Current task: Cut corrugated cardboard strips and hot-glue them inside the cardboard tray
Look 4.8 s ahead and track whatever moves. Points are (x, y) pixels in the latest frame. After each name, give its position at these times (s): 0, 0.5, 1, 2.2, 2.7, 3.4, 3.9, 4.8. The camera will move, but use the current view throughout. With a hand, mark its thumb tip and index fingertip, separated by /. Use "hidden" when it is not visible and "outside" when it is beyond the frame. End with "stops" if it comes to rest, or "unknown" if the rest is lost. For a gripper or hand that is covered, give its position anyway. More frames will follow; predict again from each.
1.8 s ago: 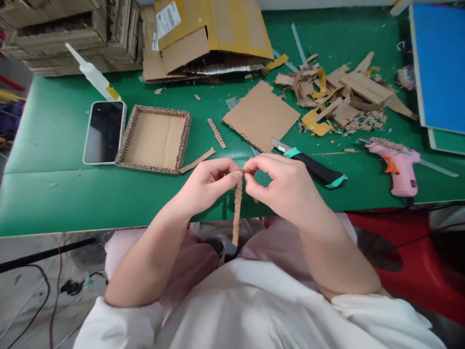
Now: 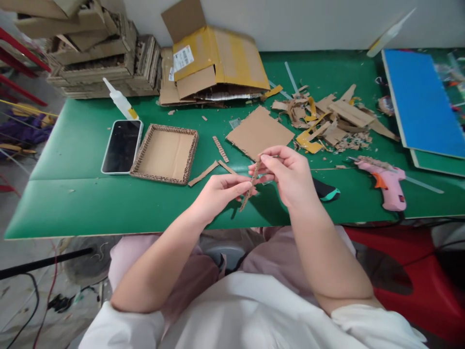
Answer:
corrugated cardboard strip: (252, 182) (229, 168) (219, 163) (232, 163) (246, 156) (250, 157) (234, 142) (231, 139)
left hand: (255, 183)/(258, 186) (229, 164)/(233, 164) (218, 158)/(222, 158) (236, 173)/(234, 177) (238, 178)/(240, 174) (236, 173)/(237, 174) (217, 161)/(218, 160) (213, 159)/(212, 157)
right hand: (259, 156)/(259, 157) (250, 178)/(243, 175) (239, 188)/(231, 186) (241, 177)/(239, 178) (242, 176)/(241, 179) (247, 172)/(246, 176) (318, 150)/(311, 134) (406, 208)/(396, 195)

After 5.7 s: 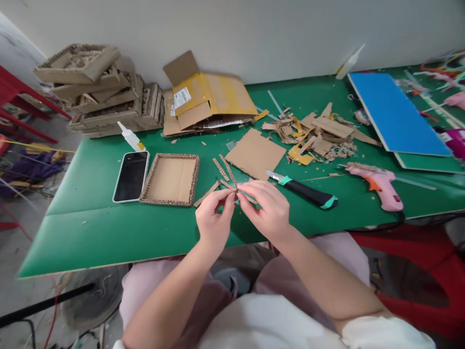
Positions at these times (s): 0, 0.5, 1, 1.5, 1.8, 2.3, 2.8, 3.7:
corrugated cardboard strip: (230, 173) (237, 176) (241, 179) (243, 179) (240, 174) (246, 178) (249, 182) (240, 180)
left hand: (232, 196)/(234, 191) (237, 197)/(239, 193) (239, 196)/(238, 191) (238, 195)/(237, 192) (239, 196)/(239, 193) (243, 198)/(239, 188) (238, 195)/(238, 192) (244, 199)/(239, 188)
right hand: (242, 195)/(237, 191) (247, 192)/(245, 194) (245, 196)/(244, 197) (250, 193)/(246, 196) (246, 196)/(242, 192) (246, 194)/(243, 195) (246, 193)/(245, 198) (247, 193)/(243, 194)

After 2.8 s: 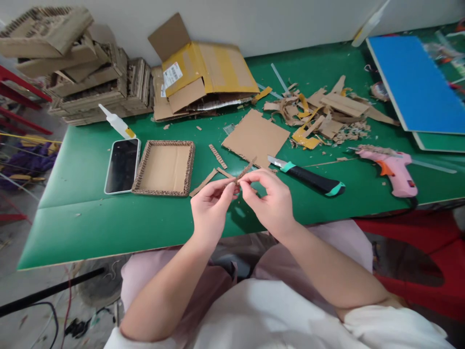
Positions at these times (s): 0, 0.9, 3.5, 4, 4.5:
corrugated cardboard strip: (246, 169) (236, 167) (241, 162) (239, 159) (241, 154)

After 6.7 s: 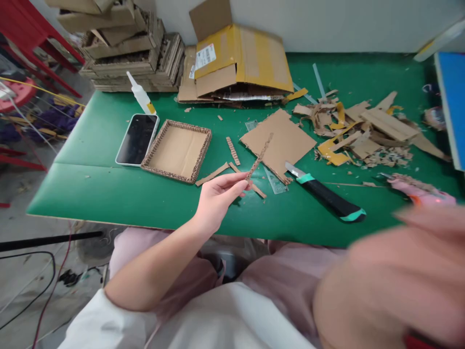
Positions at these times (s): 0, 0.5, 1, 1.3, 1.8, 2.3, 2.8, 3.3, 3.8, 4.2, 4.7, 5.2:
corrugated cardboard strip: (260, 156) (257, 157) (254, 161) (263, 162) (252, 161) (255, 165) (262, 164) (260, 164) (256, 167) (253, 165) stops

